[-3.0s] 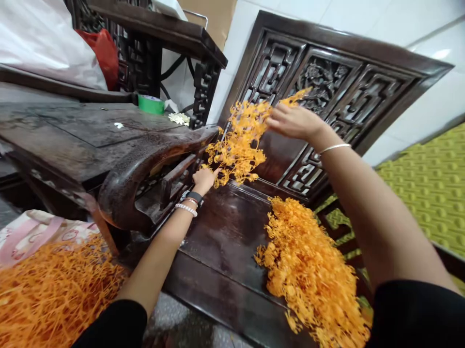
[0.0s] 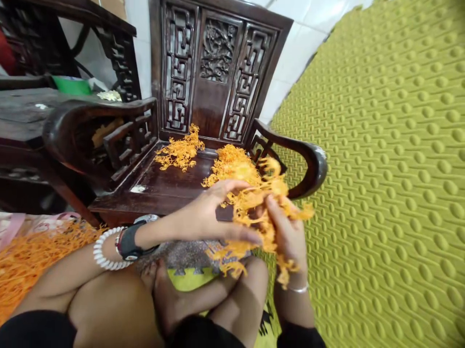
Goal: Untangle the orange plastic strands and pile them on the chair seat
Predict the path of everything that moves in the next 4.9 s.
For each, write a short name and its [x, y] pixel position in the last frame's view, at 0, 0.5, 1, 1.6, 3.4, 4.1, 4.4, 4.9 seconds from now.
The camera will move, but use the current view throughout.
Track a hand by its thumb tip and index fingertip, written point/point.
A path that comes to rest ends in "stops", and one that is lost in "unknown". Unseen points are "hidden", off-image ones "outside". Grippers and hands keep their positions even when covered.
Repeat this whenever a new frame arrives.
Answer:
branching orange plastic flower strand: [258, 217] [253, 248] [266, 255] [229, 264] [177, 309] [163, 318] [204, 283] [209, 296]
left hand: [263, 245]/[258, 191] [251, 198]/[249, 219] [248, 266]/[257, 265] [243, 254]/[220, 264] [211, 293]/[205, 311] [229, 272]/[218, 286] [217, 292]/[207, 310] [224, 279]/[223, 301]
right hand: [269, 199]/[263, 205] [320, 244]/[312, 245] [328, 260]/[278, 223] [270, 229]/[256, 242] [355, 276]/[335, 302] [220, 249]/[227, 269] [229, 262]/[240, 286] [325, 233]/[299, 271]

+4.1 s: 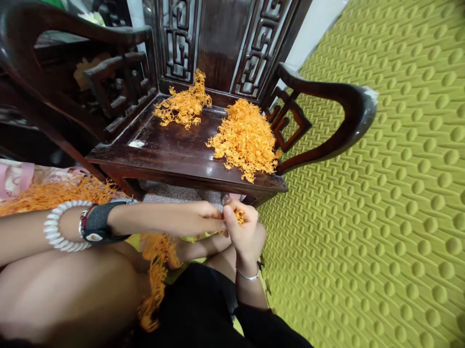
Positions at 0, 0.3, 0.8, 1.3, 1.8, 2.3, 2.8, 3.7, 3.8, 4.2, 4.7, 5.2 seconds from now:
branching orange plastic flower strand: [161, 256] [204, 232] [206, 243] [177, 218] [175, 209] [191, 231] [178, 220] [198, 200] [198, 200] [201, 213] [204, 226] [182, 238]
left hand: [231, 225]/[218, 237] [216, 241]/[205, 255] [223, 228]/[221, 248] [203, 171]/[205, 193] [207, 169]/[197, 192] [226, 207]/[218, 230] [213, 189]/[209, 206] [221, 168]/[217, 179] [219, 169]/[215, 180] [233, 182]/[227, 200] [232, 211]/[204, 226] [213, 213]/[176, 233]
right hand: [223, 202]/[228, 223] [231, 217]/[241, 239] [366, 189]/[316, 229] [233, 144]/[231, 148] [227, 147]/[229, 150] [245, 181]/[239, 204] [245, 154]/[241, 154] [241, 151]/[241, 152] [247, 150]/[238, 157] [228, 190]/[229, 200] [244, 199]/[243, 223] [384, 220]/[337, 234]

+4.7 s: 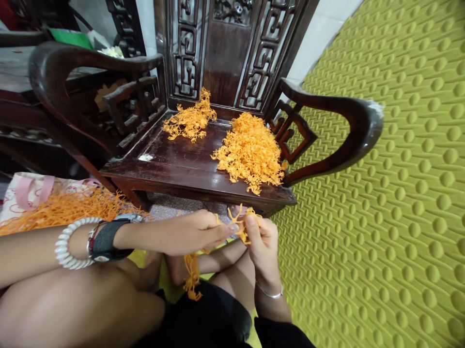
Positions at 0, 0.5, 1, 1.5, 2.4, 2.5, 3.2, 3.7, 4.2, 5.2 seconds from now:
branching orange plastic flower strand: [207, 244] [184, 257] [172, 236] [185, 228] [190, 212] [190, 210] [215, 202] [231, 224] [220, 219] [219, 226]
left hand: [235, 228]/[207, 243] [216, 231]/[178, 251] [199, 176]/[185, 218] [223, 184]/[207, 224] [200, 166]/[186, 190] [205, 164]/[194, 183] [213, 147]/[219, 159] [244, 198]/[237, 193] [231, 195]/[224, 216] [228, 172]/[212, 216]
right hand: [247, 216]/[247, 240] [400, 243]/[350, 256] [246, 156]/[242, 158] [231, 197]/[226, 196] [256, 162]/[252, 162] [248, 161]/[244, 162] [221, 214]/[217, 185] [230, 204]/[235, 194] [243, 209]/[238, 207] [246, 213]/[240, 217]

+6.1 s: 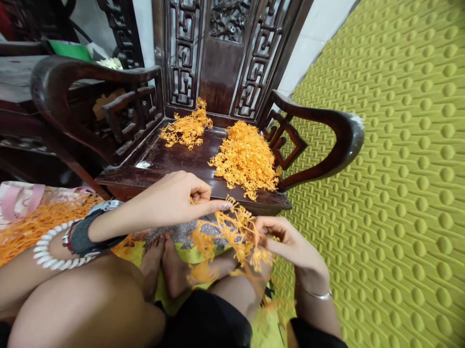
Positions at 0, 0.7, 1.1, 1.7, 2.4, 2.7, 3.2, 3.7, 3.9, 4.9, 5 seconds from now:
branching orange plastic flower strand: [231, 237] [216, 210] [200, 224] [211, 225] [220, 223] [203, 223] [207, 215] [187, 192] [204, 198] [198, 200] [190, 192]
left hand: [226, 202]/[190, 203] [220, 190]/[209, 209] [220, 197]/[203, 214] [229, 203]/[225, 219] [216, 192]/[219, 200] [231, 209]/[229, 222] [219, 211]/[219, 227] [212, 183]/[221, 191] [223, 196]/[229, 204] [223, 192]/[225, 197] [217, 187]/[219, 195]
right hand: [256, 244]/[259, 247] [269, 216]/[269, 217] [253, 228]/[250, 219] [262, 207]/[245, 194] [236, 206]/[232, 198] [241, 199]/[241, 207] [263, 210]/[261, 221] [249, 211]/[234, 217] [231, 218]/[215, 220] [227, 244]/[223, 228] [240, 235]/[231, 235]

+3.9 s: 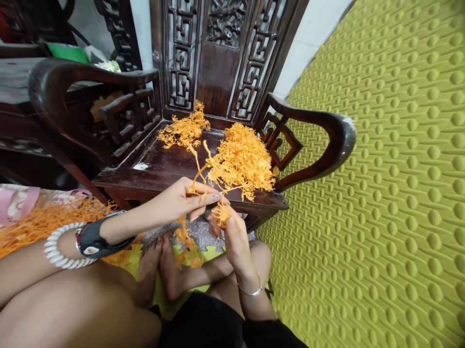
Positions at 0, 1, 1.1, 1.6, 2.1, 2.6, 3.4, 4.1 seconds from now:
branching orange plastic flower strand: [202, 198] [196, 200] [188, 192] [217, 227] [235, 261] [203, 218] [172, 205] [200, 218]
left hand: [221, 196]/[226, 204] [221, 191]/[223, 197] [214, 186]/[216, 195] [218, 230]/[212, 241] [227, 261]/[229, 277] [219, 213]/[222, 231] [195, 197]/[205, 212] [225, 214]/[221, 232]
right hand: [229, 217]/[213, 220] [225, 244]/[221, 228] [238, 235]/[229, 235] [265, 245]/[242, 231] [337, 260]/[299, 266] [431, 280]/[373, 267] [228, 173]/[230, 166] [241, 239]/[216, 204]

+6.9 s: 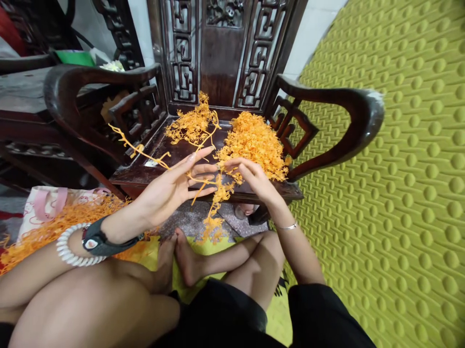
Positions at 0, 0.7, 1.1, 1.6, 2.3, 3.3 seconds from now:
branching orange plastic flower strand: [200, 169] [224, 201] [224, 218] [219, 232] [222, 221] [221, 210]
left hand: [197, 157]/[211, 149] [224, 171]/[226, 191] [217, 186]/[189, 195] [217, 228]/[223, 221] [224, 212]/[228, 211] [222, 201]/[228, 202]
right hand: [236, 166]/[227, 168] [251, 183]/[243, 191] [247, 202]/[235, 211] [227, 232]/[228, 204] [238, 215]/[245, 216] [229, 229]/[235, 204]

